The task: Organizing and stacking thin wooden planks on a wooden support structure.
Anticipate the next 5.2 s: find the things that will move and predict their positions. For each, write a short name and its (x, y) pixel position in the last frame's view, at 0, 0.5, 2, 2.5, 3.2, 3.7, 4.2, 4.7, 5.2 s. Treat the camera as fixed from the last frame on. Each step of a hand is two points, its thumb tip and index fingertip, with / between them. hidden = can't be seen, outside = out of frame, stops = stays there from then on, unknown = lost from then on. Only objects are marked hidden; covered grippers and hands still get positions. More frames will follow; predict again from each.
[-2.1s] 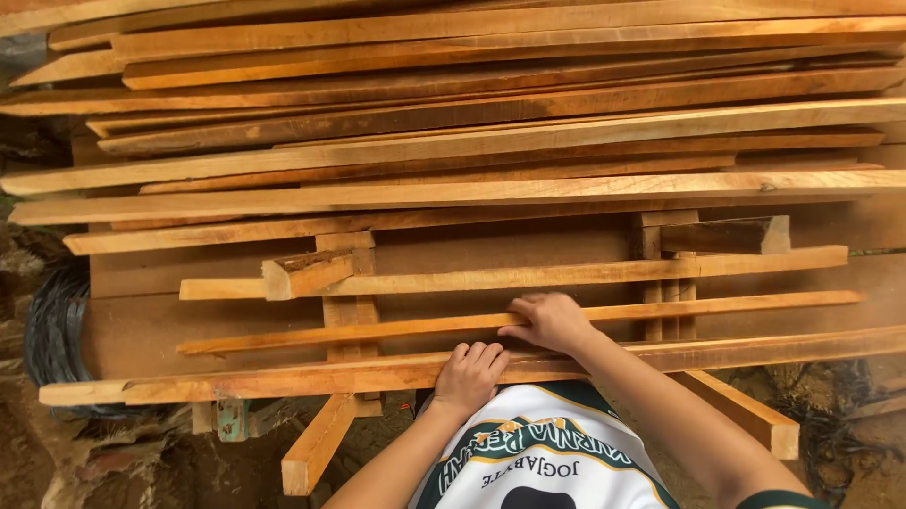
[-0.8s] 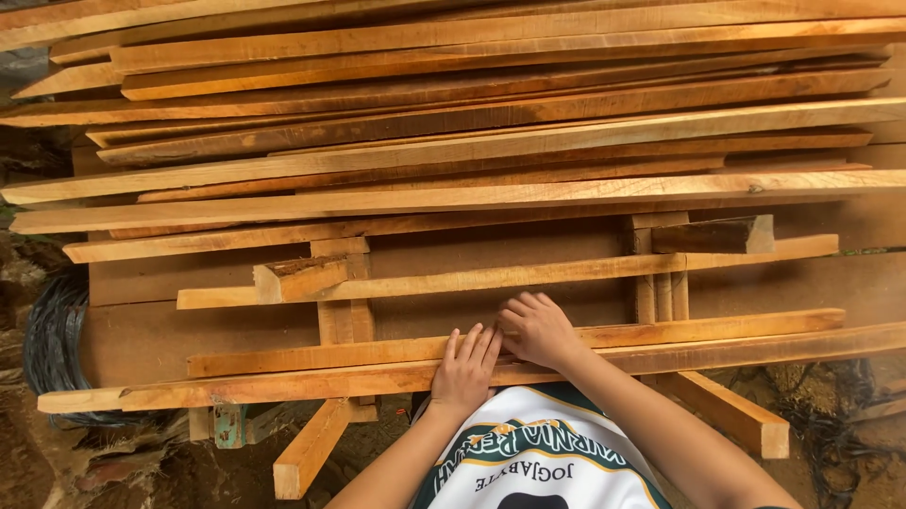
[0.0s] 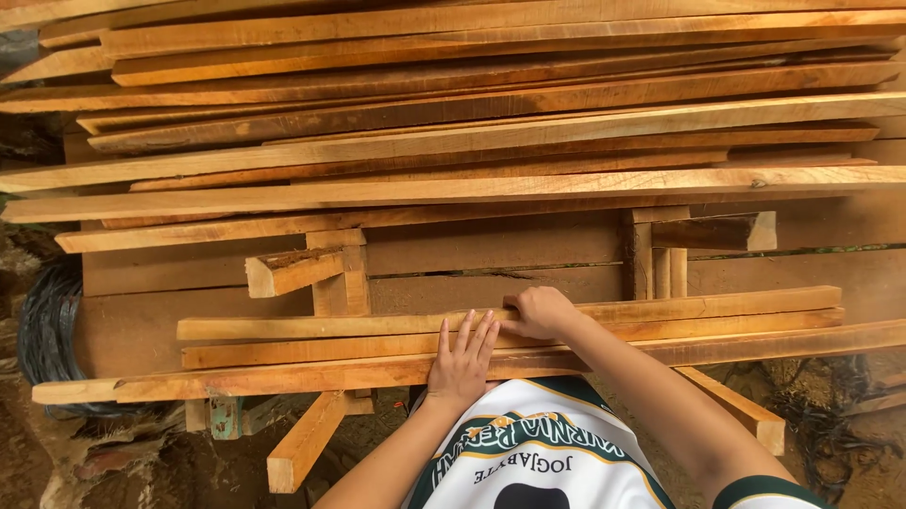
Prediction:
short orange wooden plank: (515, 339) (518, 339) (519, 339) (524, 339) (509, 307) (519, 270) stops
short yellowish wooden plank: (512, 318) (515, 319) (515, 304) (519, 275) (519, 327) (527, 328) (526, 337) (523, 323) (520, 335)
left hand: (502, 376)/(498, 321) (496, 376)/(494, 318) (499, 378)/(500, 321) (520, 382)/(506, 330) (521, 382)/(510, 335) (498, 376)/(511, 333) (505, 380)/(493, 317) (502, 378)/(496, 318) (501, 366)/(496, 325)
right hand: (502, 325)/(514, 312) (497, 332)/(517, 322) (496, 316)/(505, 299) (503, 341)/(521, 335) (504, 324)/(506, 298) (498, 318)/(508, 312) (504, 344)/(523, 338) (511, 334)/(512, 313) (502, 343)/(512, 334)

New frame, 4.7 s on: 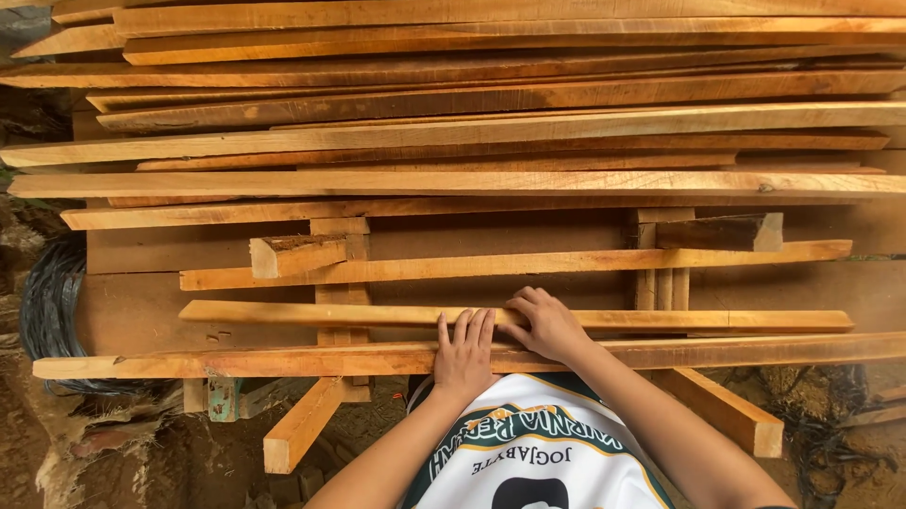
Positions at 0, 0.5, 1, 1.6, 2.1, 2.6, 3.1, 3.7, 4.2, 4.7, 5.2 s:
short orange wooden plank: (518, 264) (518, 264) (518, 264) (518, 264) (512, 305) (509, 300) (524, 313) (524, 316) (524, 316) (527, 306) (522, 309)
dark-streaked orange wooden plank: (518, 358) (518, 358) (518, 358) (518, 358) (518, 358) (518, 358) (526, 364) (530, 337) (529, 337) (534, 332) (526, 308)
left hand: (495, 372)/(491, 311) (494, 359)/(491, 319) (493, 362)/(492, 307) (499, 365)/(494, 316) (491, 356)/(490, 303) (489, 362)/(489, 297) (494, 376)/(496, 336) (488, 355)/(481, 321) (479, 368)/(482, 321) (478, 363)/(481, 318) (473, 332)/(467, 303)
right hand: (505, 327)/(508, 307) (496, 336)/(507, 328) (495, 329)/(500, 307) (503, 332)/(505, 319) (500, 302)/(500, 299) (493, 311)/(508, 299) (521, 343)/(525, 315) (535, 345)/(537, 323) (523, 369)/(536, 320) (508, 309)/(518, 288) (516, 330)/(528, 314)

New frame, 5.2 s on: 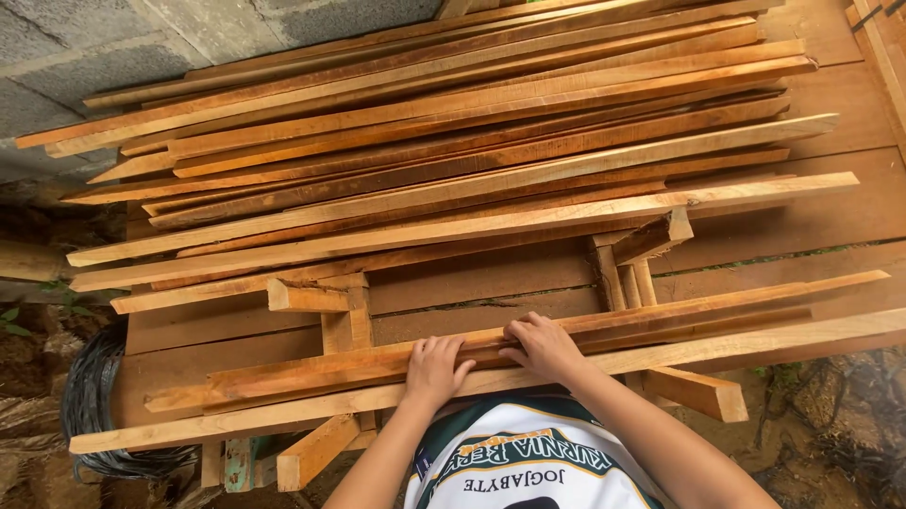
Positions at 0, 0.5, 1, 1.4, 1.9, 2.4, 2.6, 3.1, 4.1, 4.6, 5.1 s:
dark-streaked orange wooden plank: (512, 335) (508, 297) (508, 297) (508, 297) (508, 297) (508, 297) (508, 297) (508, 297) (511, 299) (520, 315) (518, 338)
long pale wooden plank: (470, 226) (470, 226) (470, 219) (473, 248) (503, 348) (502, 364) stops
left hand: (471, 365)/(462, 340) (446, 291)/(443, 281) (399, 249)/(396, 226) (412, 287)/(414, 251) (459, 366)/(447, 346) (457, 387)/(446, 371) (459, 386)/(447, 360) (467, 407)/(453, 363) (468, 401)/(449, 357) (476, 402)/(449, 353) (459, 349)/(448, 339)
right hand: (505, 352)/(513, 337) (493, 268)/(495, 256) (528, 223)/(528, 199) (545, 260)/(562, 228) (529, 356)/(540, 329) (532, 369)/(541, 358) (528, 371)/(530, 356) (519, 363)/(524, 353) (475, 308)/(488, 291) (488, 329)/(494, 309) (489, 352)/(493, 332)

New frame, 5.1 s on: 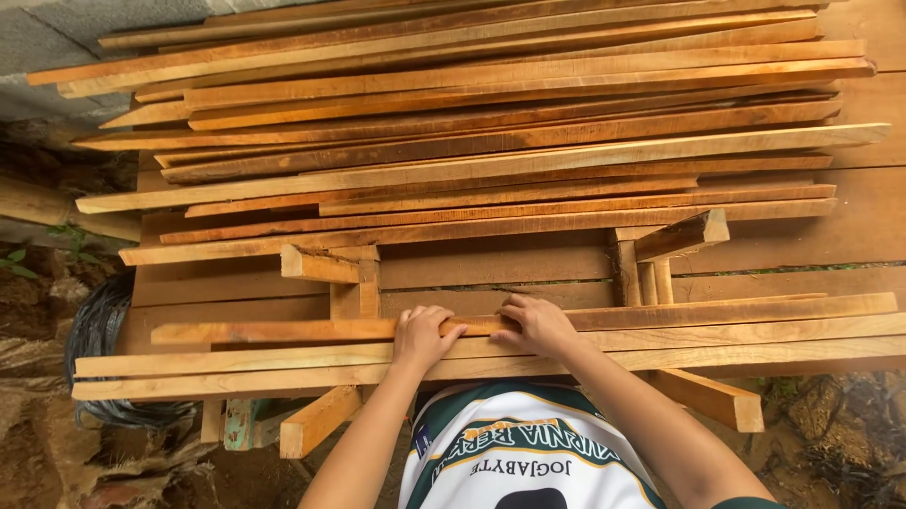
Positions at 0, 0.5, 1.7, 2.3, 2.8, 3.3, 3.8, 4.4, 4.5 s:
left hand: (462, 329)/(452, 317) (458, 384)/(448, 318) (468, 361)/(451, 321) (464, 365)/(449, 320) (471, 360)/(450, 319) (474, 360)/(453, 316) (473, 351)/(455, 313) stops
right hand: (493, 335)/(500, 315) (491, 335)/(498, 309) (516, 353)/(526, 315) (515, 334)/(510, 317) (508, 335)/(512, 313) stops

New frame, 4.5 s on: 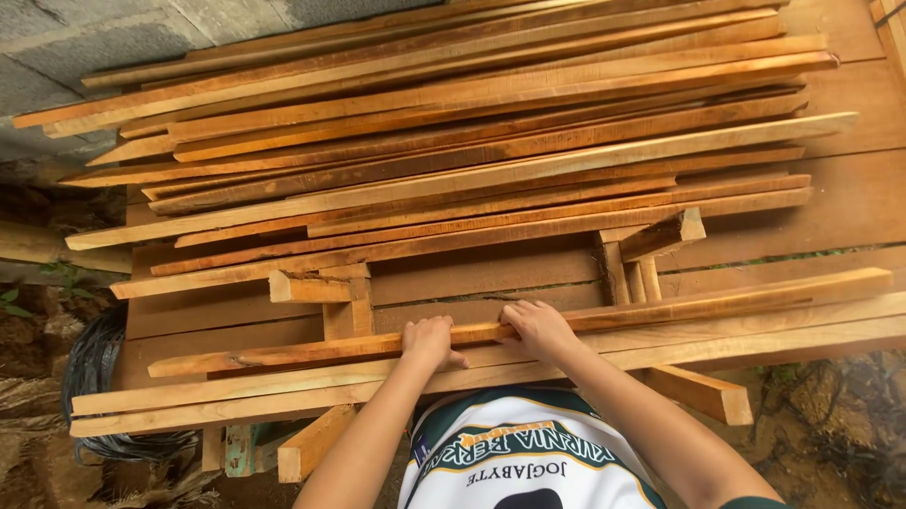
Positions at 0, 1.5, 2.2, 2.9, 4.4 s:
long pale curved wooden plank: (464, 180) (461, 158) (475, 178) (496, 356) (526, 372)
left hand: (464, 365)/(450, 332) (432, 206)/(414, 179) (412, 201)/(411, 179) (454, 368)/(455, 344) (459, 387)/(458, 365)
right hand: (504, 341)/(511, 323) (515, 198)/(536, 163) (544, 206)/(546, 179) (541, 357)/(548, 330) (558, 375)/(565, 355)

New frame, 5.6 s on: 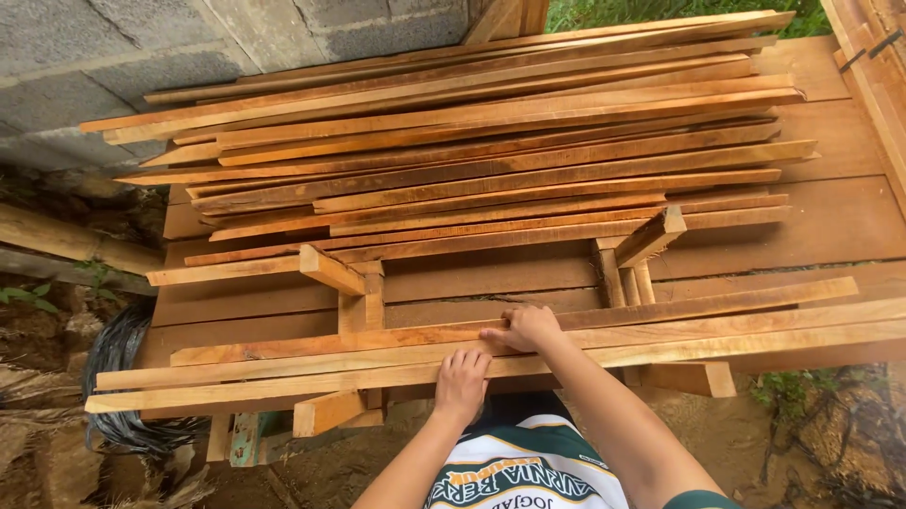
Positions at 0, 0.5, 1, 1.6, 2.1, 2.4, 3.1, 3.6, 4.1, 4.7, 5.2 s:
long golden-brown wooden plank: (470, 242) (470, 242) (466, 259) (489, 231) (499, 322) (496, 348) (506, 357) stops
left hand: (483, 377)/(487, 356) (498, 361)/(478, 360) (422, 276)/(412, 241) (428, 250)/(423, 231) (466, 334)/(455, 331) (458, 361)/(457, 340) (473, 389)/(459, 345) (474, 388)/(458, 331) stops
right hand: (482, 334)/(512, 324) (481, 324)/(510, 320) (512, 246)/(506, 227) (520, 234)/(541, 217) (524, 319)/(555, 329) (522, 353)/(532, 334) (517, 369)/(525, 345) (523, 356)/(526, 333) (519, 365)/(523, 342) stops

